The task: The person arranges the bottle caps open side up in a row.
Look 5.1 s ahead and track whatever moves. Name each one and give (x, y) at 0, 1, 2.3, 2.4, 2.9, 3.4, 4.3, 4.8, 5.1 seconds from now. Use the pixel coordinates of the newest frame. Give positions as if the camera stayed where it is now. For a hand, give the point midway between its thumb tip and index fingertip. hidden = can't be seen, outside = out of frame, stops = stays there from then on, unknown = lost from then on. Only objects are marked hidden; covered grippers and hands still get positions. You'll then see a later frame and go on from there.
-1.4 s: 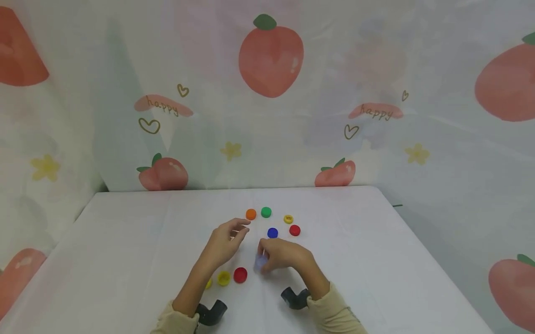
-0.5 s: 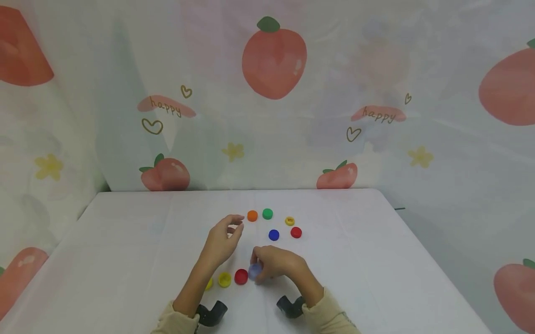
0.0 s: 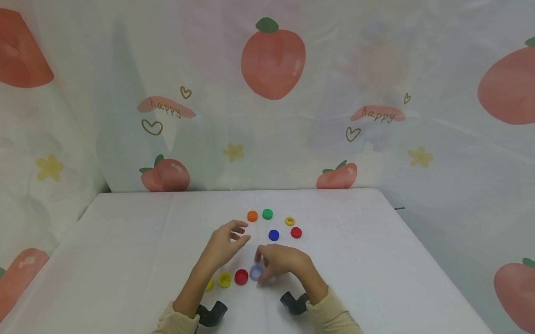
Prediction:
left hand: (259, 231) (259, 224) (259, 213) (260, 215) (259, 216) (259, 217) (262, 210) (260, 213) (261, 216)
right hand: (267, 271) (271, 228) (265, 213) (265, 213) (262, 215) stops

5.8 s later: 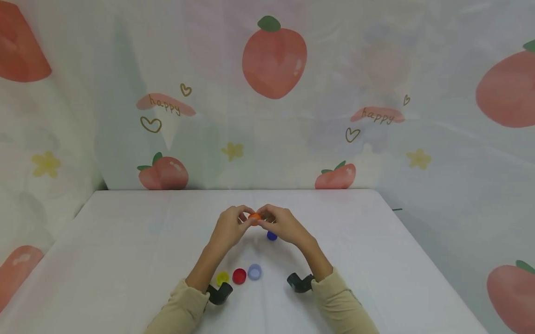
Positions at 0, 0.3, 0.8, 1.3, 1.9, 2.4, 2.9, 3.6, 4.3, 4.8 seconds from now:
orange bottle cap: (255, 219) (256, 221) (260, 225) (263, 232) (273, 252) (277, 265) stops
left hand: (265, 217) (266, 218) (267, 223) (270, 229) (274, 239) (266, 229) (266, 231) (267, 231) (269, 226) (266, 214)
right hand: (267, 219) (267, 221) (269, 226) (272, 233) (282, 252) (286, 266) (285, 268) (286, 242) (286, 228) (286, 216)

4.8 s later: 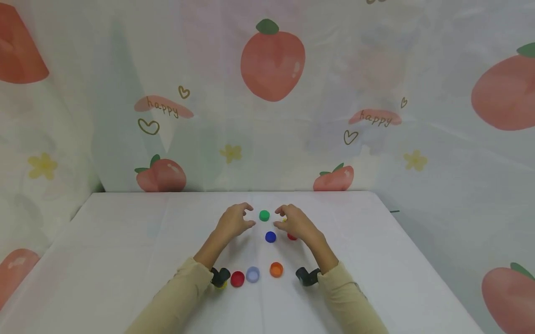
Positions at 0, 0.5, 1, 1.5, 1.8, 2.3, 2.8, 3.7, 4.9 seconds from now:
green bottle cap: (264, 215) (264, 215) (264, 215) (264, 215) (265, 215) (265, 214) (266, 212) (269, 212) (281, 223)
left hand: (264, 216) (264, 212) (270, 214) (271, 213) (271, 214) (271, 214) (272, 213) (276, 210) (289, 224)
right hand: (284, 218) (285, 211) (280, 213) (278, 214) (277, 215) (275, 215) (276, 214) (277, 214) (290, 228)

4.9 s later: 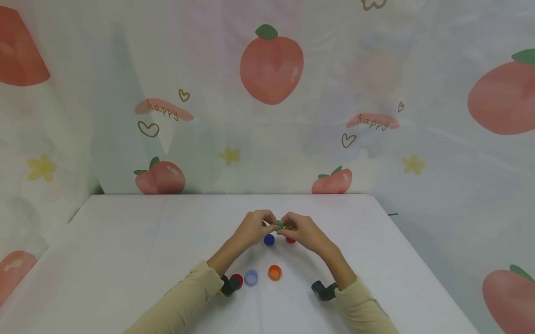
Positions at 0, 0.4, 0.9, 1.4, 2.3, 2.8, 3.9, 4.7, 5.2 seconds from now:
green bottle cap: (279, 225) (282, 230) (289, 240) (294, 253) (292, 270) stops
dark blue bottle cap: (269, 239) (269, 239) (269, 239) (269, 239) (269, 239) (269, 239) (270, 238) (274, 234) (278, 231)
left hand: (287, 226) (291, 229) (295, 236) (298, 249) (294, 259) (288, 248) (277, 240) (280, 233) (287, 232)
right hand: (288, 230) (291, 231) (298, 243) (302, 253) (300, 271) (296, 259) (280, 240) (283, 236) (289, 231)

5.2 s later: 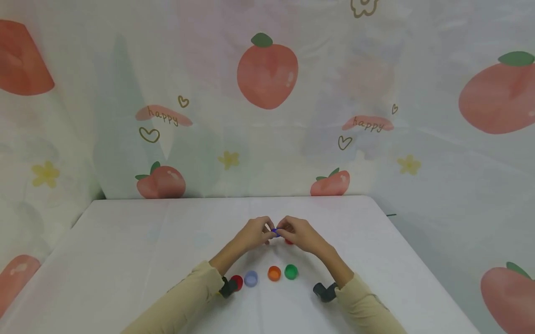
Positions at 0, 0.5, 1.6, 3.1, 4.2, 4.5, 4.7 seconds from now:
dark blue bottle cap: (276, 232) (287, 238) (305, 271) stops
left hand: (285, 233) (293, 237) (298, 247) (297, 237) (298, 237) (300, 236) (302, 237)
right hand: (287, 232) (296, 240) (311, 271) (302, 239) (300, 240) (302, 239) (305, 239)

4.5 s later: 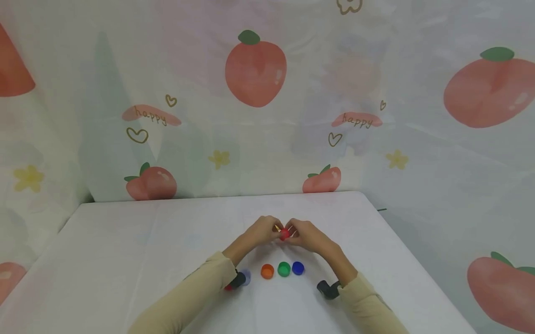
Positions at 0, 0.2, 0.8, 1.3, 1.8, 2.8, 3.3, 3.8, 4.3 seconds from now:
red bottle cap: (285, 235) (287, 234) (296, 235) (299, 234) (302, 243) (310, 265) stops
left hand: (292, 233) (294, 235) (303, 236) (305, 238) (307, 244) (299, 252) (294, 249) (284, 230) (280, 222)
right hand: (295, 236) (297, 236) (305, 238) (308, 236) (310, 242) (316, 266) (315, 264) (310, 237) (295, 226)

